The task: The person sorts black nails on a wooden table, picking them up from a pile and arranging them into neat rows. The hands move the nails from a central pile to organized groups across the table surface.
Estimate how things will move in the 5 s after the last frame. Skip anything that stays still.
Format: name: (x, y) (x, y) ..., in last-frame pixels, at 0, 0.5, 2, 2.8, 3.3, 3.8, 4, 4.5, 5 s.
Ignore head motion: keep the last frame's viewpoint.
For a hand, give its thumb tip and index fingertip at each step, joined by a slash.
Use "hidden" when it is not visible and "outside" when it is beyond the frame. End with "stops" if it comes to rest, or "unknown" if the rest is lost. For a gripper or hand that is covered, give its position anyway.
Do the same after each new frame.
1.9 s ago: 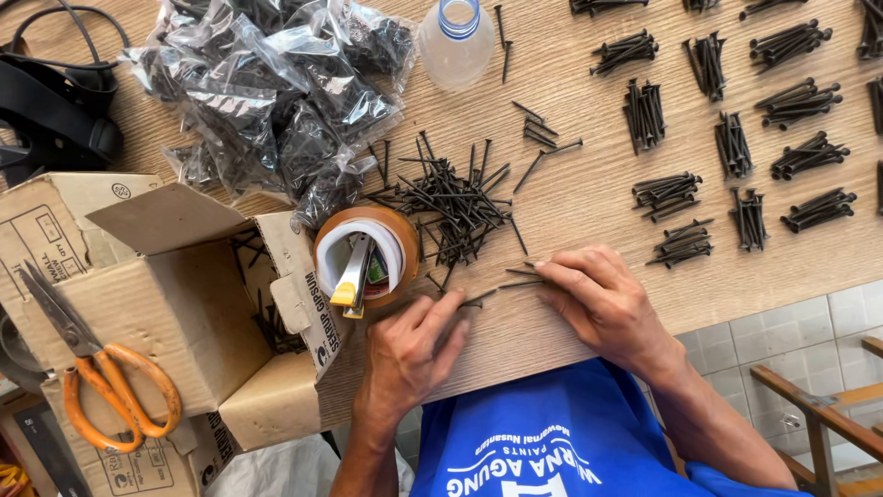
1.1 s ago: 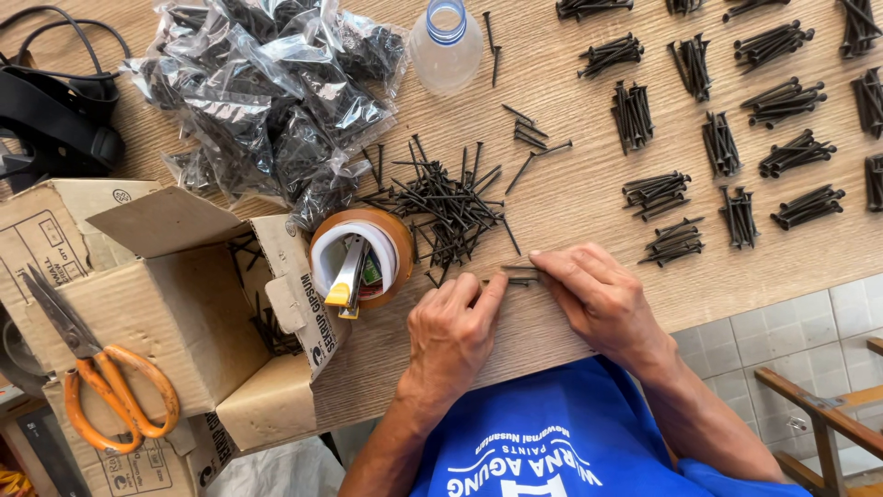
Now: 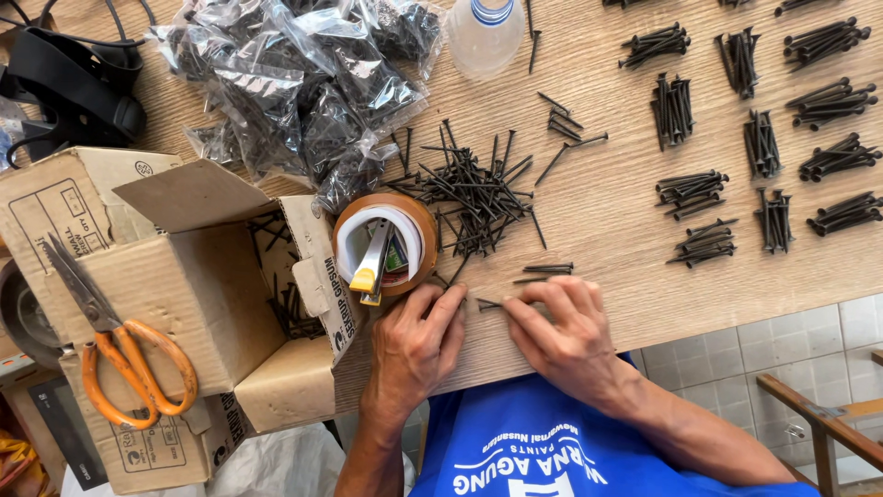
left hand: (456, 308)/(469, 286) (486, 316)/(493, 300) (505, 298)/(523, 283) (431, 314)/(455, 287) (454, 307)/(445, 298) (442, 318)/(439, 307) (420, 318)/(426, 307) (469, 333)/(457, 290) (459, 324)/(458, 316)
right hand: (508, 310)/(504, 303) (531, 311)/(523, 298) (565, 226)/(558, 201) (556, 225)/(557, 211) (588, 262)/(593, 259) (492, 343)/(480, 332) (487, 320)/(469, 310) (489, 236)/(479, 236) (521, 266)/(516, 271)

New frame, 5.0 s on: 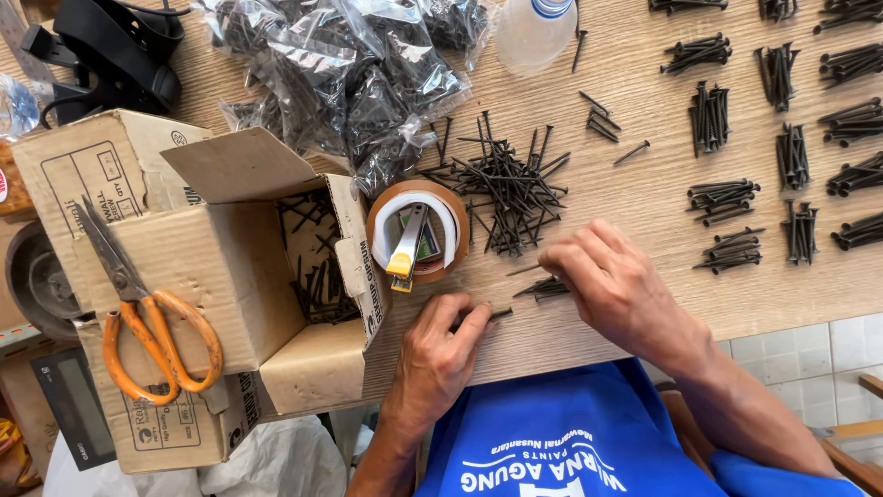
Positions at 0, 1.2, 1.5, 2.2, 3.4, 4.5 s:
bunch of black nails: (546, 289) (546, 289) (546, 289) (546, 289) (614, 294) outside
left hand: (486, 315)/(486, 307) (467, 325)/(459, 295) (472, 325)/(458, 293) (476, 329)/(477, 309) (592, 310)/(604, 297) outside
right hand: (555, 259)/(549, 264) (487, 293)/(489, 293) (508, 306)/(502, 290) (503, 318)/(489, 303) (621, 309)/(596, 285) outside

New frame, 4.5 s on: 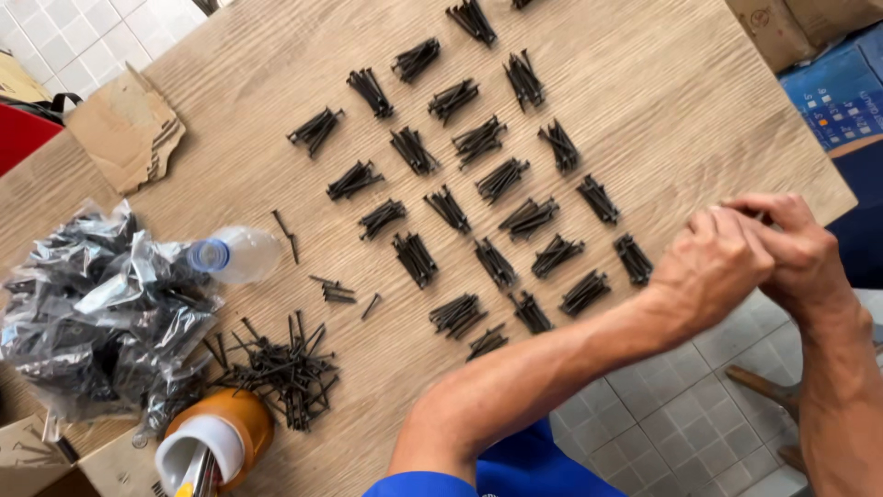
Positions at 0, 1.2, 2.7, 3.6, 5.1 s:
bunch of black nails: (759, 218) (577, 24) hidden hidden hidden
bunch of black nails: hidden hidden hidden (355, 397) (357, 442)
left hand: (728, 230)/(723, 210) (563, 48)/(557, 18) (290, 403)/(267, 390) (340, 435)/(298, 404) (341, 453)/(346, 443)
right hand: (733, 230)/(728, 222) (586, 44)/outside (302, 377)/(266, 348) (372, 402)/(363, 391) (361, 347)/(354, 349)

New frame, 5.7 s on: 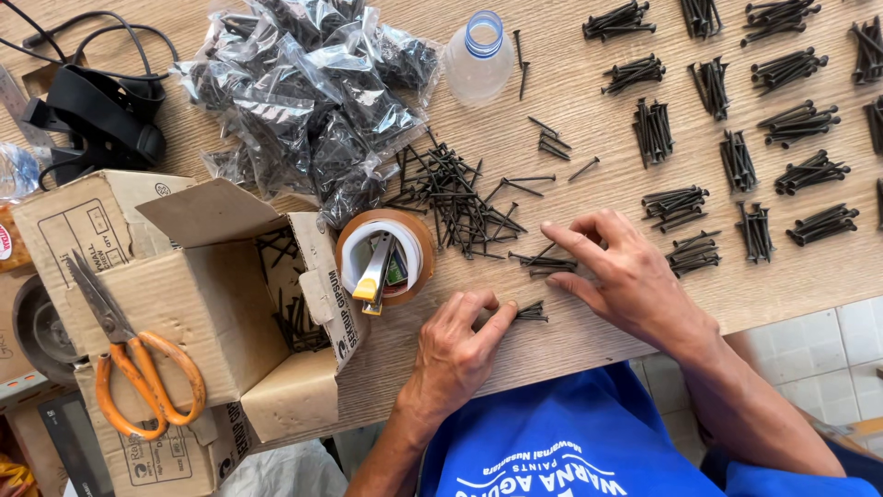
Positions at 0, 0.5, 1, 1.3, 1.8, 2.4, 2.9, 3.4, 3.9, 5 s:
bunch of black nails: (527, 313) (527, 312) (529, 311) (529, 313) (520, 315) (516, 317) (511, 319) (509, 321) (597, 322) hidden
left hand: (493, 313)/(512, 304) (491, 314)/(512, 305) (498, 313)/(514, 304) (509, 318)/(515, 308) (500, 314)/(506, 299) (510, 349)/(508, 331) (507, 352)/(505, 329) (499, 330)/(503, 306) (567, 339)/(588, 323) outside
right hand: (551, 279)/(547, 227) (559, 250)/(563, 245) (564, 279)/(565, 257) (569, 278)/(564, 268) (535, 294)/(526, 283) (529, 293)/(521, 280) (528, 295)/(521, 281) (512, 335)/(506, 307) (613, 339)/(592, 319) outside

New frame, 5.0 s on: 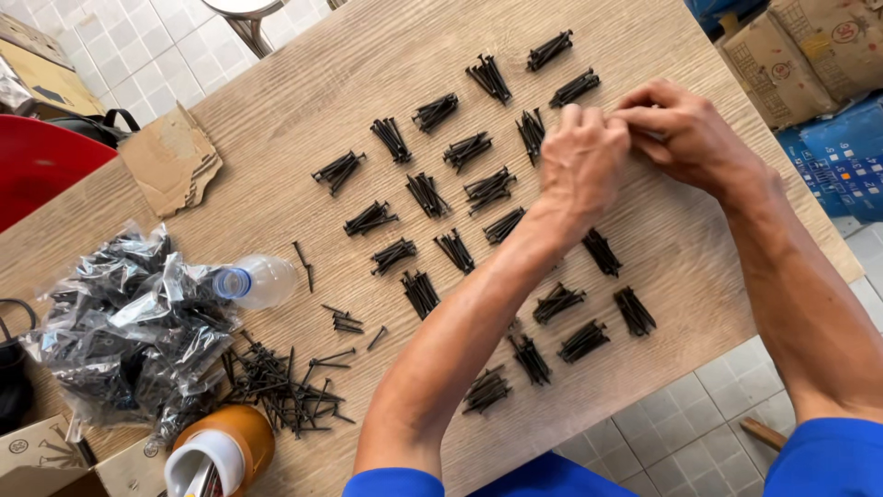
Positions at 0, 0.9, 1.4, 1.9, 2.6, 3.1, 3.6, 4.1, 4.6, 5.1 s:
small bunch of black nails: hidden hidden hidden hidden (303, 465) (325, 438) (337, 424) outside outside outside
left hand: (604, 135)/(605, 128) (545, 213)/(537, 219) (324, 425)/(311, 409) (311, 443)/(312, 429) (305, 472)/(298, 457) (300, 473)/(295, 460) (322, 446)/(308, 428) outside/(345, 492) outside/(341, 459) outside/(325, 485)
right hand: (621, 134)/(609, 118) (582, 166)/(583, 146) (356, 372)/(339, 368) (367, 391)/(352, 379) (334, 450)/(331, 448) (350, 421)/(352, 422) (361, 417)/(352, 407) outside outside/(342, 493) outside/(343, 482)

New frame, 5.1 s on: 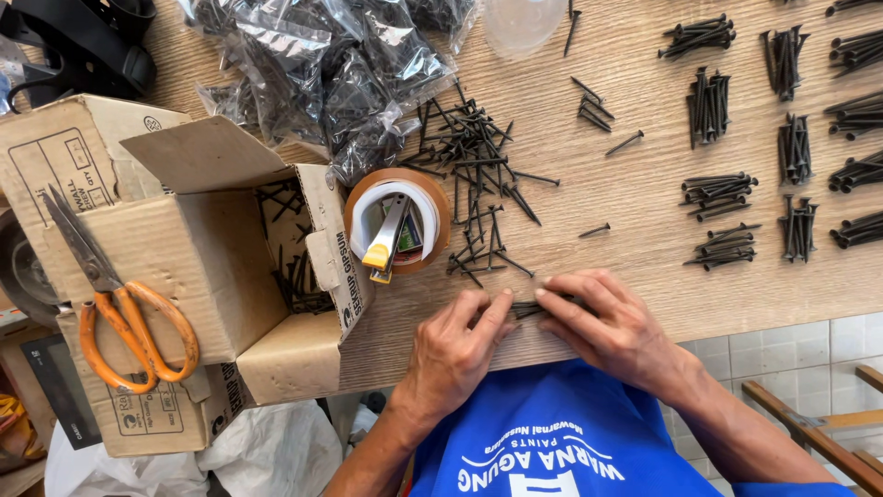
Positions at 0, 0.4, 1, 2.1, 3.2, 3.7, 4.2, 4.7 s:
left hand: (513, 319)/(509, 294) (521, 319)/(522, 292) (507, 315)/(496, 290) (459, 293)/(459, 277) (455, 313)/(456, 284) (459, 301)/(459, 290) (470, 293)/(462, 269) (474, 290)/(472, 277)
right hand: (544, 321)/(539, 295) (553, 323)/(539, 301) (541, 293)/(539, 272) (539, 246)/(525, 241) (508, 232)/(500, 235) (543, 239)/(549, 241) (571, 248)/(575, 231) (529, 276)/(523, 276)

